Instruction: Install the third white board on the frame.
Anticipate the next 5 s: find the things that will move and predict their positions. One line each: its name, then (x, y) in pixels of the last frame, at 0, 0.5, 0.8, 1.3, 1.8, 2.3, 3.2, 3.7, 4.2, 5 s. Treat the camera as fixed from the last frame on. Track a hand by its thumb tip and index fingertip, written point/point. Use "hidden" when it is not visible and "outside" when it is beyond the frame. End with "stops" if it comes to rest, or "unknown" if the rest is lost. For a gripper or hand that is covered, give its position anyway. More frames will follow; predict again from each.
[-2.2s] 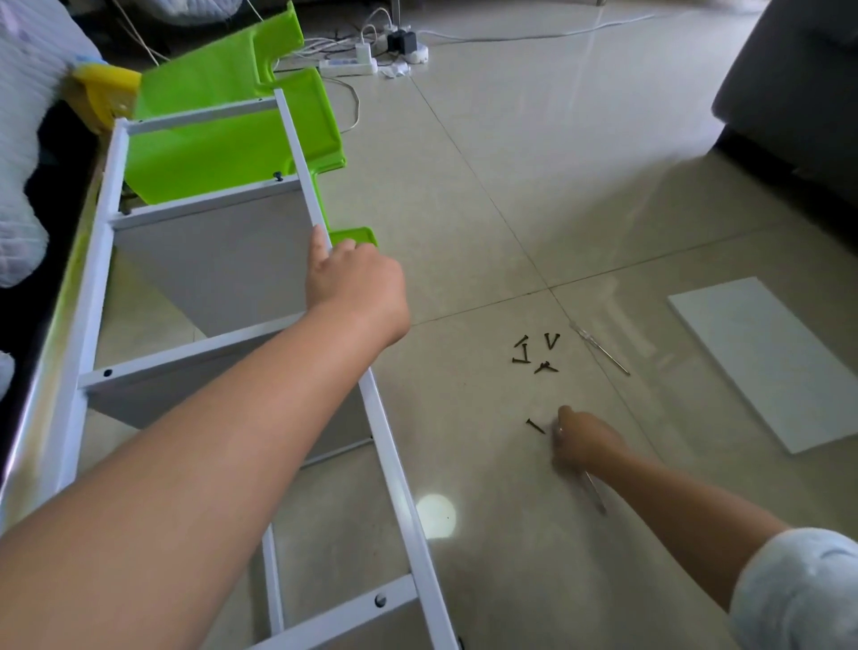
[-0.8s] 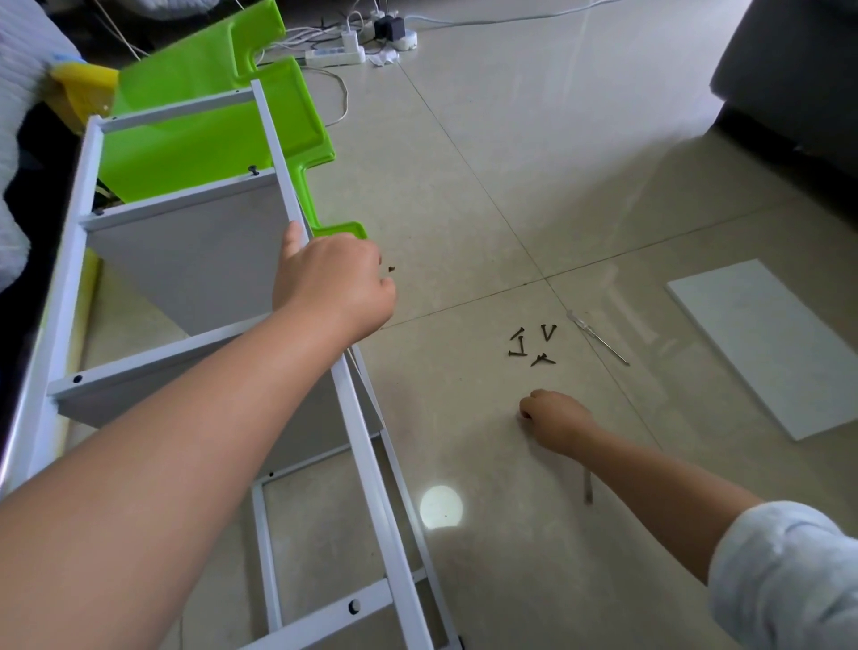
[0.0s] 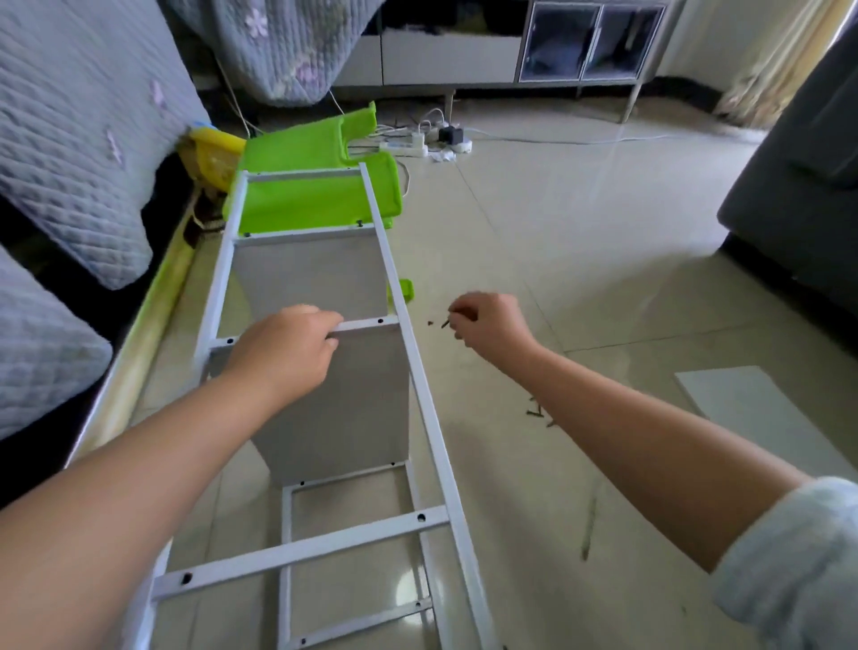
white metal shelf frame with boards: (328, 375) (314, 385) (308, 387) (312, 388) (309, 390) (310, 389) (314, 388) (305, 385) (302, 392) (309, 395)
black screw: (446, 322) (365, 311) (368, 314) (377, 311) stops
left hand: (329, 333)/(331, 328) (263, 331)/(268, 334) (239, 338)/(240, 340) (229, 332)/(231, 335) (226, 332)/(233, 344) (231, 331)/(236, 340) (291, 337)/(301, 329) (356, 338)/(357, 307) (349, 348)/(356, 291) (337, 363)/(359, 289)
right hand: (458, 314)/(450, 312) (369, 291)/(358, 288) (376, 299)/(365, 298) (378, 287)/(364, 291) (369, 305)/(365, 313) (361, 316)/(353, 301) (362, 311)/(370, 310) (570, 497)/(575, 490) (501, 554)/(506, 545) (488, 527)/(497, 501)

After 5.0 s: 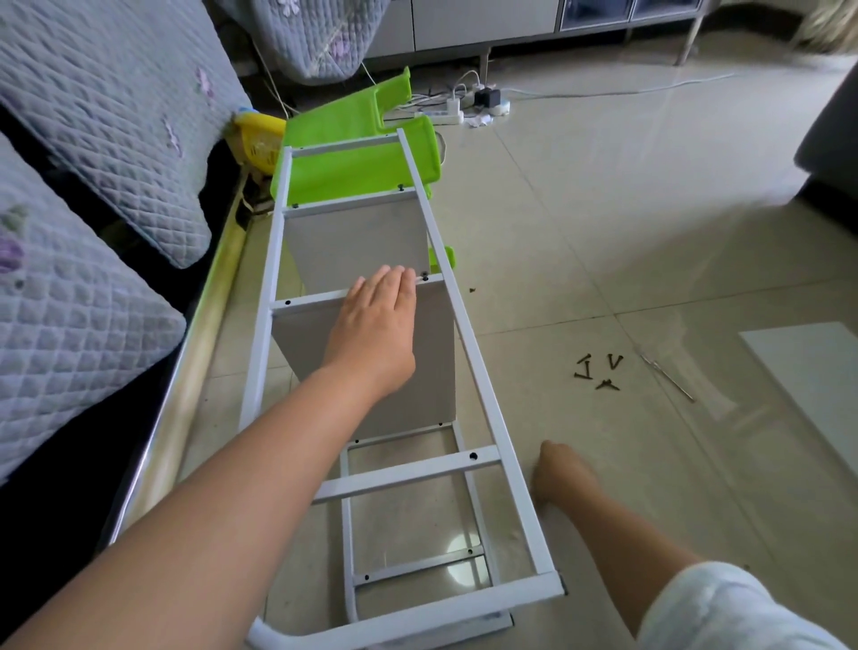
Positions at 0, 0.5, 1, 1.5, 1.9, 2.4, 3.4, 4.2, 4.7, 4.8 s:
clear-handled screwdriver: hidden hidden hidden (454, 210) (419, 193) (414, 206) (390, 209) (401, 216) stops
left hand: (388, 321)/(407, 249) (388, 315)/(404, 251) (394, 303)/(405, 251) (373, 303)/(401, 266) (377, 295)/(402, 245) (375, 301)/(401, 244) (330, 283)/(355, 262) (340, 286)/(337, 304) (344, 293)/(344, 295) (346, 293)/(346, 294)
right hand: (538, 485)/(546, 461) (533, 512)/(526, 459) (541, 353)/(531, 354) (458, 198)/(454, 190) (433, 164)/(432, 146) (431, 186)/(424, 164) (385, 163)/(434, 176) (404, 145)/(442, 166) (416, 186)/(424, 211) (394, 189)/(440, 199)

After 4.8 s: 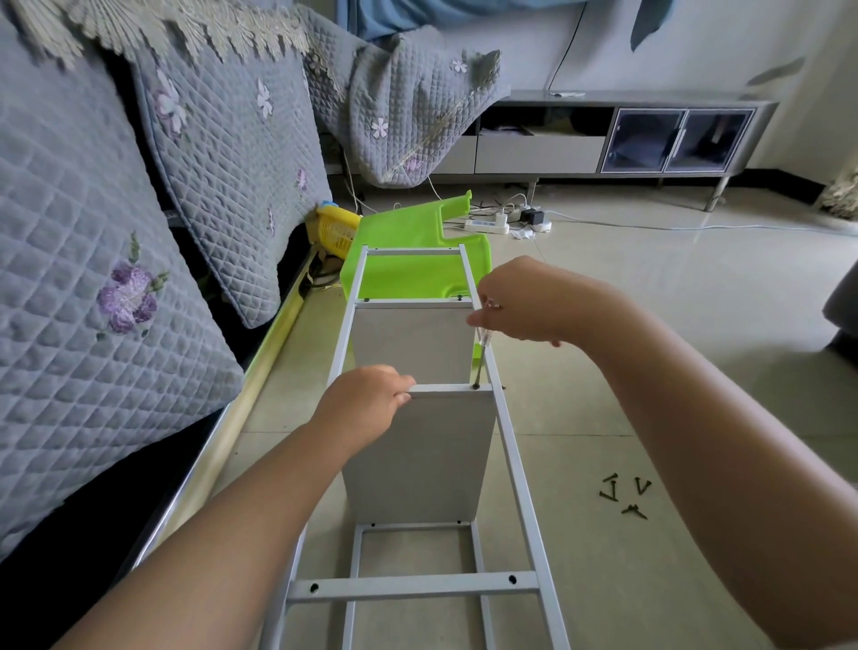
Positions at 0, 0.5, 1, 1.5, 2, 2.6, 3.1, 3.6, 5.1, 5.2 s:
white metal shelf frame with boards: (416, 440) (417, 440) (415, 441) (415, 451) (417, 444) (415, 445) (410, 442) (410, 442) (413, 421) (414, 420)
clear-handled screwdriver: (483, 346) (477, 340) (483, 342) (474, 365) (486, 352) (485, 356) (569, 385) (552, 351) (460, 261) (453, 262)
left hand: (403, 381)/(400, 381) (401, 380)/(400, 382) (400, 383)/(399, 386) (404, 391)/(395, 406) (405, 387)/(402, 391) (403, 386)/(395, 400) (493, 381)/(480, 336) (478, 349)/(460, 321) (395, 318)/(371, 285) (395, 317)/(370, 286)
right hand: (467, 309)/(506, 323) (460, 310)/(473, 309) (481, 308)/(490, 324) (448, 317)/(460, 330) (478, 310)/(506, 331) (475, 307)/(491, 325) (594, 369)/(605, 391) (571, 321)/(570, 333) (441, 224)/(468, 237) (445, 229)/(458, 239)

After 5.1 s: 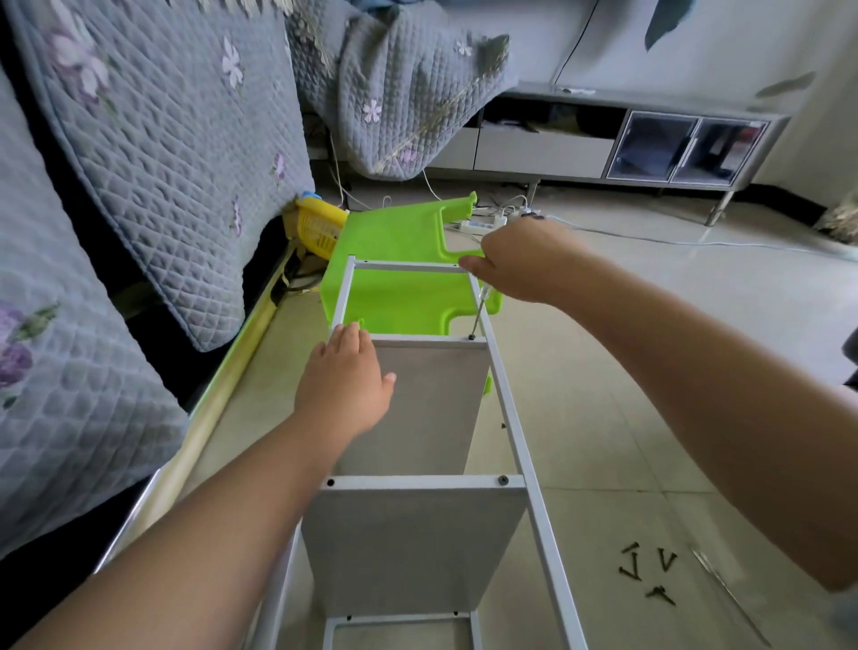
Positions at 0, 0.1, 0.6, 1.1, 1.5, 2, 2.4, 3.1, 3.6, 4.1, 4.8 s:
white metal shelf frame with boards: (409, 503) (410, 501) (413, 504) (419, 516) (433, 527) (441, 525) (436, 523) (435, 528) (418, 539) (396, 525) (388, 508)
clear-handled screwdriver: (481, 298) (474, 300) (477, 298) (449, 264) (366, 308) (369, 312) (346, 312) (370, 304) (419, 305) (628, 561) outside
left hand: (391, 364)/(360, 316) (390, 363)/(359, 317) (384, 364)/(359, 320) (329, 377)/(331, 330) (321, 376)/(322, 335) (322, 377)/(322, 339) (322, 377)/(321, 337) (320, 379)/(322, 338) (329, 381)/(321, 346) (577, 428)/(540, 401) (563, 423)/(540, 379)
right hand: (460, 248)/(492, 265) (465, 255)/(483, 271) (470, 252)/(485, 266) (457, 229)/(479, 250) (371, 274)/(363, 276) (371, 278)/(365, 280) (315, 262)/(374, 275) (377, 270)/(386, 272) (431, 258)/(458, 281) (662, 537)/(672, 561) (669, 602)/(662, 588)

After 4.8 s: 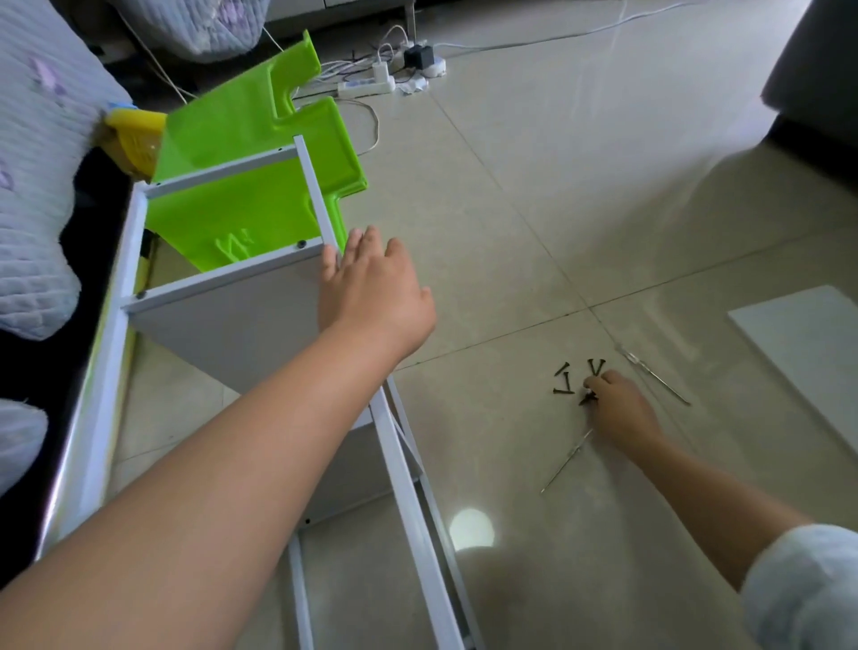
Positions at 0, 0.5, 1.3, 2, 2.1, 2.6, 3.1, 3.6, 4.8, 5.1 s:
white metal shelf frame with boards: (255, 429) (255, 427) (309, 446) (291, 434) (289, 433) (281, 456) stops
black screw: (587, 398) (580, 372) (336, 337) (220, 371) (203, 376) (112, 403) (111, 425) (125, 437) (112, 435) (112, 435)
left hand: (418, 277)/(389, 236) (414, 255)/(389, 239) (270, 290)/(259, 244) (103, 459)/(135, 431) (94, 434)/(134, 404) (124, 456)/(137, 428) (70, 477)/(80, 422) (71, 504)/(81, 446) (52, 491)/(45, 423) (225, 444)/(197, 368)
right hand: (594, 403)/(589, 393) (585, 373)/(580, 370) (344, 324)/(336, 340) (306, 263)/(313, 261) (273, 260)/(283, 257) (83, 384)/(105, 380) (81, 410)/(104, 397) (92, 438)/(125, 419) (100, 353)/(205, 353) (334, 321)/(326, 324)

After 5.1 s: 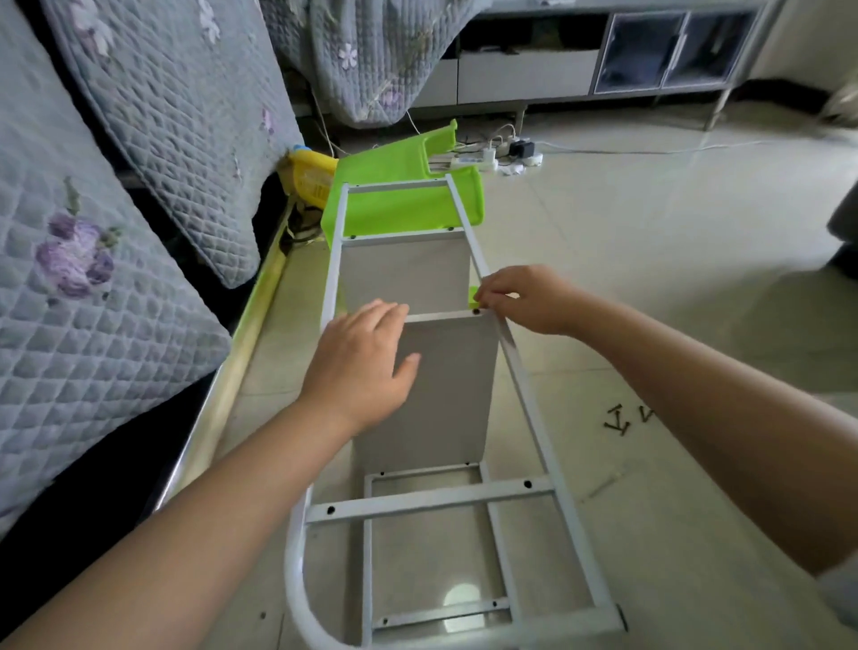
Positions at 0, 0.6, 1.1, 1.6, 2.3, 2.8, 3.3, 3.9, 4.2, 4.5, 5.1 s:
clear-handled screwdriver: (603, 487) (603, 487) (579, 445) (541, 219) (349, 271) (329, 284) (336, 280) (314, 284) (328, 278) (329, 282) (323, 286)
left hand: (426, 342)/(403, 303) (490, 305)/(464, 308) (485, 315)/(468, 320) (427, 347)/(443, 297) (322, 354)/(331, 333) (323, 362)/(318, 318) stops
right hand: (486, 297)/(473, 302) (626, 479)/(615, 458) (605, 461)/(601, 459) (535, 208)/(527, 210) (352, 237)/(362, 242) (340, 252)/(348, 248) (333, 243)/(350, 240) (312, 235)/(322, 239) (320, 223)/(365, 245) (314, 243)/(373, 252) (316, 243)/(354, 248)

